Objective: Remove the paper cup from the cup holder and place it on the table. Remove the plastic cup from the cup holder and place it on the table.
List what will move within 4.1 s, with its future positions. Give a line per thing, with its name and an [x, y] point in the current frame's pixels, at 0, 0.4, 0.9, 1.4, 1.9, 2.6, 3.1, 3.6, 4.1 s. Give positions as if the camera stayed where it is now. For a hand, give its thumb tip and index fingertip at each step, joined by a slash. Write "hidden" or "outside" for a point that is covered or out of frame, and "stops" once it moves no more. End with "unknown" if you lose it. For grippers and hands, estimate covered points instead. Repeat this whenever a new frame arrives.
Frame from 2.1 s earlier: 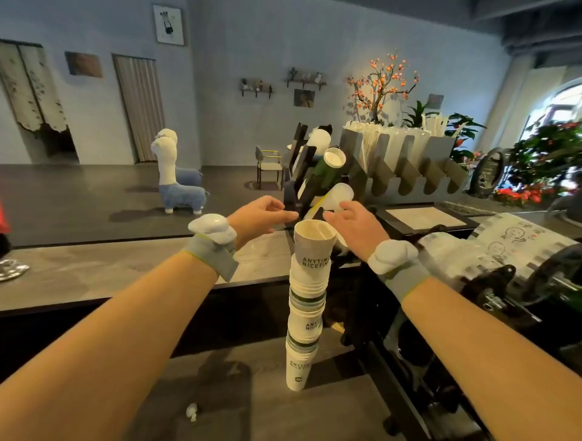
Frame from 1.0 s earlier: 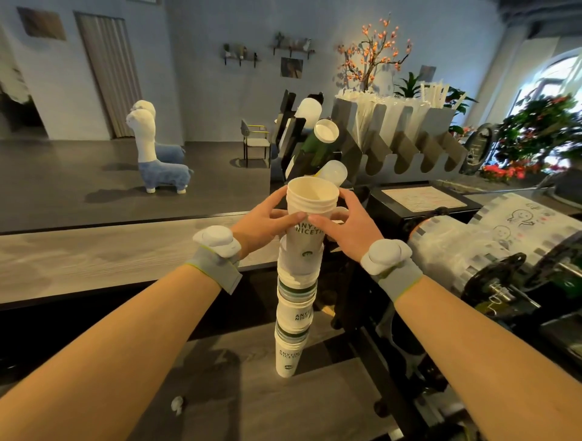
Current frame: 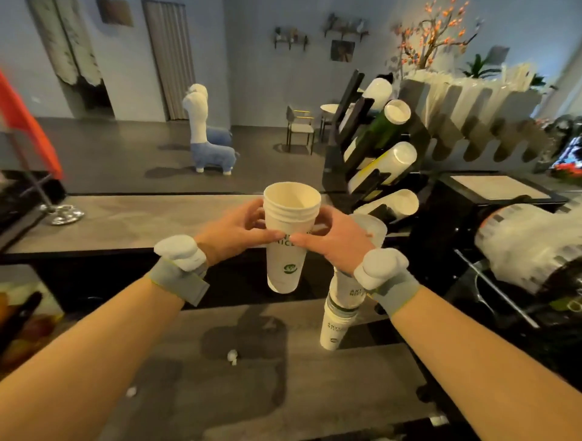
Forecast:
white paper cups with green logo: [288, 235] [274, 302] [275, 326] [274, 333] stops
clear plastic cups with blue and red print: [366, 232] [366, 232] [366, 232] [366, 232] [366, 232] [360, 238] [359, 231] [367, 197] [316, 193]
left hand: [286, 238]/[283, 203] [273, 318]/[269, 284] [274, 344]/[269, 314] [273, 350]/[265, 321] [272, 305]/[261, 284] [357, 250]/[348, 225] [356, 238]/[350, 215] [362, 210]/[355, 181] [310, 201]/[304, 167]
right hand: [287, 238]/[303, 213] [274, 318]/[289, 285] [278, 346]/[288, 318] [278, 351]/[286, 327] [320, 340]/[325, 325] [358, 252]/[380, 226] [357, 240]/[372, 215] [369, 199]/[384, 176] [320, 190]/[336, 164]

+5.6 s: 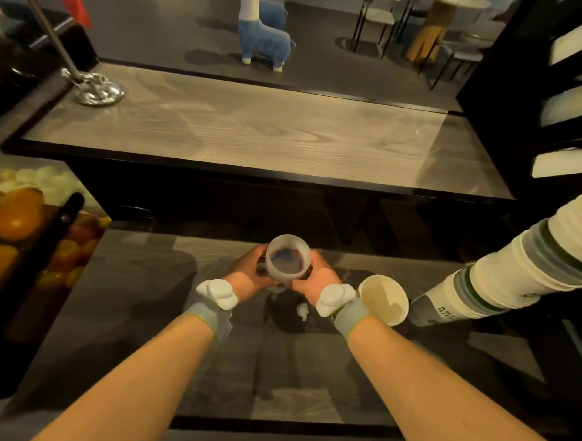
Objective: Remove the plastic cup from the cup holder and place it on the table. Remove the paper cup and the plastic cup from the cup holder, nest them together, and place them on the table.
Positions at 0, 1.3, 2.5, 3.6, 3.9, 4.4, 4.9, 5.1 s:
dark green paper cups: [568, 232] [568, 232] outside [357, 262] [284, 313] [265, 329] stops
left hand: [285, 283]/[277, 249] outside/[548, 181] outside [355, 285]/[326, 207] [276, 340]/[266, 276] [257, 354]/[250, 300] [245, 350]/[238, 282] [279, 310]/[269, 248]
right hand: [289, 283]/[297, 255] outside outside [363, 275]/[381, 226] [286, 339]/[305, 290] [270, 355]/[280, 310] [290, 344]/[296, 298] [327, 317]/[335, 270]

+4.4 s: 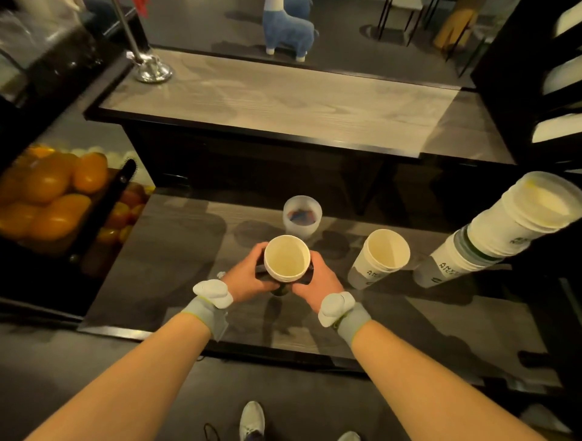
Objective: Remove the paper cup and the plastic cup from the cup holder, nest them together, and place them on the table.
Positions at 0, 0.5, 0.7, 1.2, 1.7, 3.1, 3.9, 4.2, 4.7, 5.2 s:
clear plastic cup with yellow print: [546, 204] [546, 204] [546, 204] [546, 204] [559, 204] [543, 162] [414, 259] [409, 253] [435, 205] [425, 246]
left hand: [278, 288]/[273, 245] [269, 277]/[264, 229] [298, 234]/[290, 193] [502, 213]/[487, 184] [561, 225]/[531, 172] [558, 152]/[524, 104] [418, 284]/[408, 229] [416, 277]/[405, 225] [444, 223]/[431, 171] [429, 263]/[421, 205]
right hand: [289, 287]/[298, 255] [306, 278]/[312, 244] [336, 248]/[345, 213] outside [560, 224]/outside outside [410, 286]/[427, 246] [401, 276]/[422, 237] [429, 224]/[453, 186] [425, 265]/[442, 225]

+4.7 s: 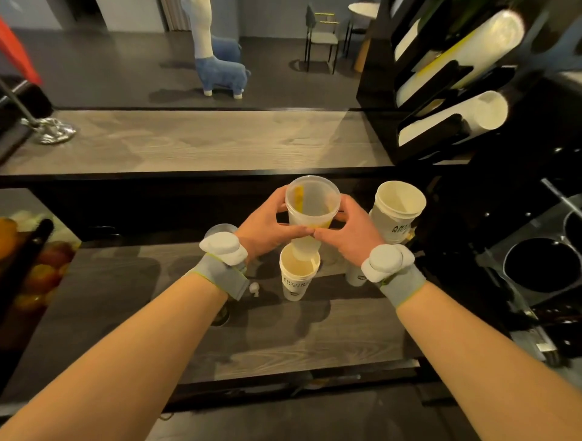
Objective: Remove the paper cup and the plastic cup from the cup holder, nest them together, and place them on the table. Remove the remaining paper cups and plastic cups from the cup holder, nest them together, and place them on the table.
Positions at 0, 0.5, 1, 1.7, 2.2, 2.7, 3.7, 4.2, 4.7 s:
white paper cups with green logo: [297, 272] [297, 272] [297, 272] [297, 272] [297, 272] [281, 245] [311, 252] stops
clear plastic cup with yellow print: [311, 213] [302, 250] [296, 309] [299, 291] [292, 297] [288, 293] stops
left hand: [317, 227]/[304, 185] [305, 264]/[295, 215] [299, 334]/[288, 289] [302, 312]/[293, 273] [298, 319]/[288, 276] [294, 313]/[281, 273] [299, 292]/[278, 248] [379, 224]/[361, 188] [395, 219]/[386, 191]
right hand: [309, 230]/[325, 194] [300, 267]/[315, 229] [294, 336]/[303, 294] [299, 318]/[300, 277] [304, 263]/[322, 261] [280, 267]/[297, 265] [321, 292]/[331, 272] [399, 241]/[420, 225] [396, 222]/[415, 201]

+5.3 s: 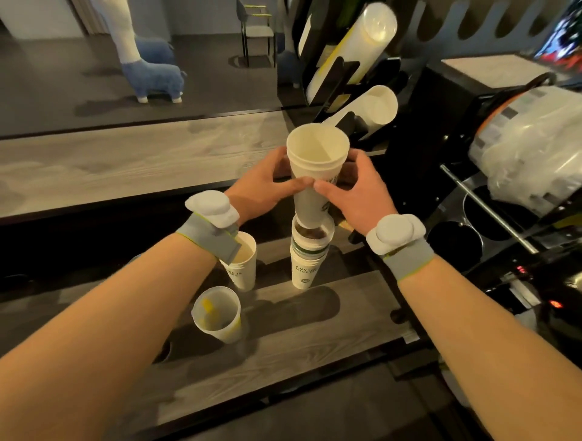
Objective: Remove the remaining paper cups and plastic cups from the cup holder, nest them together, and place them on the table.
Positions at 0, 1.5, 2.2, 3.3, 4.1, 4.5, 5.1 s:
white paper cups with green logo: [316, 171] [234, 246] stops
clear plastic cup with blue and red print: [313, 234] [313, 234] [313, 234] [301, 185] [122, 239] [125, 258] [141, 274]
left hand: [318, 177]/[300, 145] [234, 257]/[224, 229] [296, 234]/[289, 195] [295, 191]/[287, 152] [119, 254]/[104, 214] [125, 273]/[110, 237] [132, 273]/[121, 239]
right hand: [315, 180]/[336, 149] [238, 263]/[250, 247] [304, 240]/[328, 205] [302, 181]/[317, 153] [115, 249]/[130, 216] [121, 270]/[134, 244] [142, 271]/[157, 231]

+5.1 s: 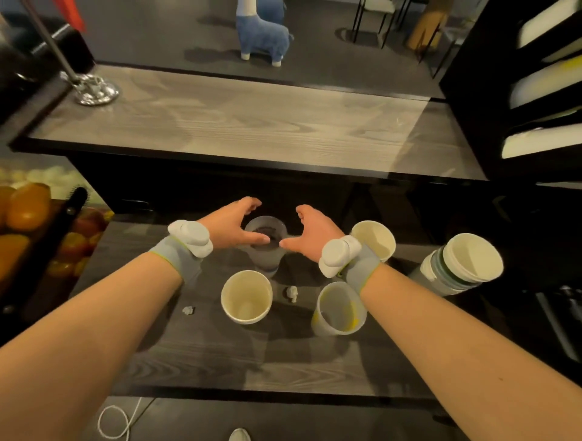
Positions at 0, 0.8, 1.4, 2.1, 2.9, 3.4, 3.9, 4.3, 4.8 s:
dark green paper cups: [470, 260] [470, 260] [476, 254] [472, 256] [520, 250] [483, 230] [294, 251] [250, 261] [246, 293]
left hand: [269, 240]/[261, 200] [474, 279]/[461, 229] [472, 269]/[463, 225] [473, 271]/[465, 228] [525, 251]/[508, 203] [504, 206]/[466, 158] [296, 234]/[281, 185] [244, 262]/[236, 210] [239, 316]/[241, 266]
right hand: [281, 241]/[297, 203] [489, 275]/[522, 242] [481, 272]/[502, 243] [476, 273]/[501, 243] [534, 256]/[568, 221] [519, 215]/[543, 176] [303, 238]/[326, 196] [248, 265]/[274, 221] [249, 313]/[261, 290]

